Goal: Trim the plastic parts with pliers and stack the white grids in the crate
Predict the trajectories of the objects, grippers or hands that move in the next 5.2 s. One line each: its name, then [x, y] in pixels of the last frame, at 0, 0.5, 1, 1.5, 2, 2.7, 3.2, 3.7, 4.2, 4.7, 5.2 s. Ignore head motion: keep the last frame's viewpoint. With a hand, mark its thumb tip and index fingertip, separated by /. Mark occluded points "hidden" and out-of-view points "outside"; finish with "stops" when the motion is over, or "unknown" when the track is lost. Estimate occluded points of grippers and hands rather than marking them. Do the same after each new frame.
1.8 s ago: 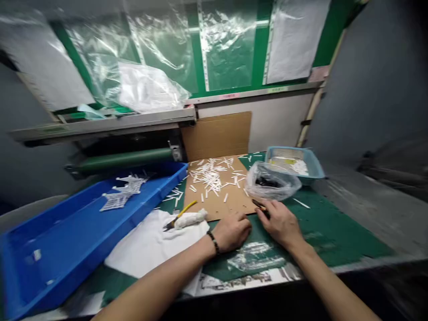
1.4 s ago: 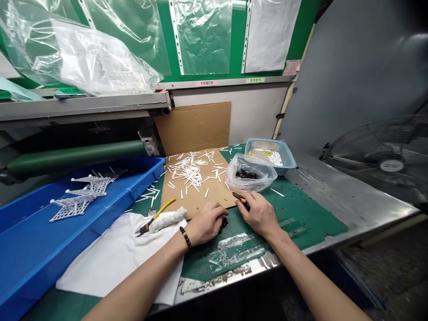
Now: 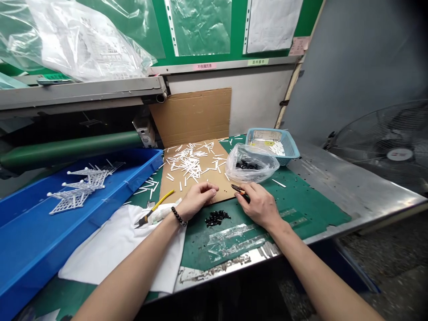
black and orange cutting pliers: [241, 192] [232, 197] [232, 198] [229, 199] [228, 199] [237, 195] [236, 195] [232, 197] [230, 199] [230, 200] [238, 194]
left hand: [219, 192]/[219, 192] [224, 197]/[224, 192] [226, 197]/[225, 194] [225, 195]/[219, 202] [226, 196]/[221, 202] [224, 204]/[223, 206] [226, 210]/[224, 208] [226, 197]/[225, 195] [226, 200]/[224, 199] [227, 201]/[224, 202] [222, 201]/[219, 203]
right hand: [239, 194]/[239, 190] [234, 202]/[233, 194] [232, 202]/[233, 196] [232, 203]/[231, 196] [233, 203]/[235, 201] [235, 198]/[236, 194] [235, 197]/[236, 195] [233, 201]/[233, 194] [233, 204]/[232, 195] [233, 204]/[235, 201] [236, 197]/[236, 192]

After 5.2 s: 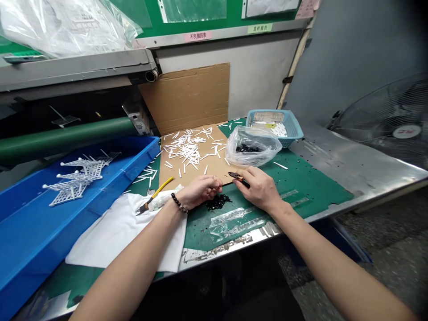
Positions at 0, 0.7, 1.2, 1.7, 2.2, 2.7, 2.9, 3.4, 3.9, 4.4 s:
black and orange cutting pliers: [238, 177] [237, 179] [237, 178] [235, 192] [231, 194] [231, 182] [231, 182] [229, 182] [229, 183] [237, 178]
left hand: [221, 186]/[218, 187] [225, 196]/[224, 197] [222, 190]/[219, 195] [230, 189]/[228, 190] [225, 182]/[222, 185] [224, 183]/[223, 181] [223, 181]/[220, 183] [224, 182]/[221, 187] [228, 183]/[222, 186] [222, 186]/[223, 188]
right hand: [236, 181]/[235, 176] [236, 180]/[235, 176] [236, 180]/[235, 176] [234, 191]/[230, 188] [235, 193]/[231, 193] [232, 187]/[232, 181] [232, 186]/[232, 180] [232, 186]/[232, 180] [232, 187]/[234, 185] [235, 181]/[236, 177]

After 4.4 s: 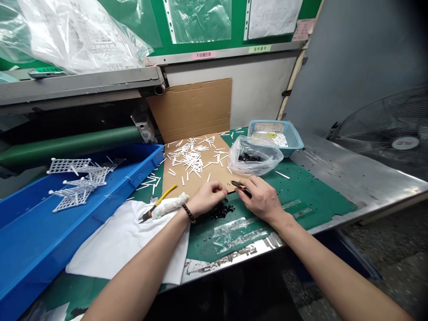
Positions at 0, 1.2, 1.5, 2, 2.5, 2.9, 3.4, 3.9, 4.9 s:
black and orange cutting pliers: [241, 186] [235, 190] [234, 191] [231, 192] [238, 188] [239, 188] [236, 190] [232, 191] [237, 190]
left hand: [226, 194]/[227, 196] [226, 190]/[222, 187] [228, 191]/[224, 186] [229, 192]/[225, 190] [218, 187]/[218, 187] [220, 203]/[226, 203] [221, 192]/[219, 194] [226, 192]/[223, 192] [222, 191]/[219, 197]

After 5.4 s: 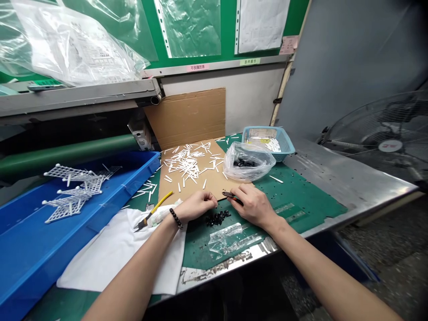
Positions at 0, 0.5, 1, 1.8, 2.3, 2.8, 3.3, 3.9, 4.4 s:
left hand: [217, 205]/[216, 209] [220, 196]/[219, 197] [223, 197]/[220, 199] [215, 193]/[215, 196] [223, 212]/[223, 215] [222, 196]/[218, 199] [224, 197]/[219, 201] [222, 194]/[221, 194] [218, 197]/[218, 201]

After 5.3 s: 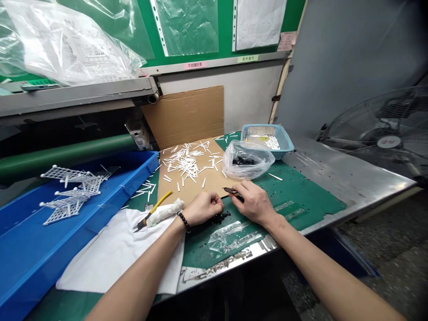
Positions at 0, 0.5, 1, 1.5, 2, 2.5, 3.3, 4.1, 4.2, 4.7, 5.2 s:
black and orange cutting pliers: [233, 192] [227, 196] [228, 195] [235, 191] [272, 205] [278, 190] [255, 182] [230, 196] stops
left hand: [221, 207]/[221, 210] [219, 194]/[215, 197] [222, 195]/[219, 198] [220, 203]/[223, 205] [220, 194]/[214, 202] [218, 192]/[218, 196] [218, 193]/[217, 193] [225, 195]/[223, 194] stops
right hand: [232, 194]/[233, 194] [230, 200]/[229, 195] [230, 199]/[229, 194] [236, 193]/[234, 192] [269, 204]/[268, 198] [276, 190]/[276, 186] [259, 169]/[247, 176] [230, 201]/[231, 192] [230, 201]/[231, 192] [230, 201]/[232, 193] [229, 202]/[233, 201]

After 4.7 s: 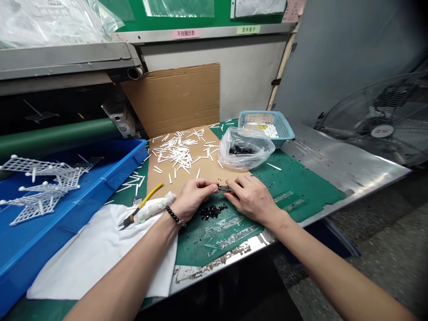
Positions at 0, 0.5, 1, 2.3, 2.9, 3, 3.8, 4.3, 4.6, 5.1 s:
left hand: [221, 187]/[219, 188] [222, 189]/[219, 189] [223, 195]/[218, 200] [217, 187]/[216, 186] [219, 188]/[216, 189] [220, 188]/[216, 189] [222, 189]/[218, 190] [220, 194]/[215, 201] [224, 207]/[223, 207] [218, 188]/[215, 190]

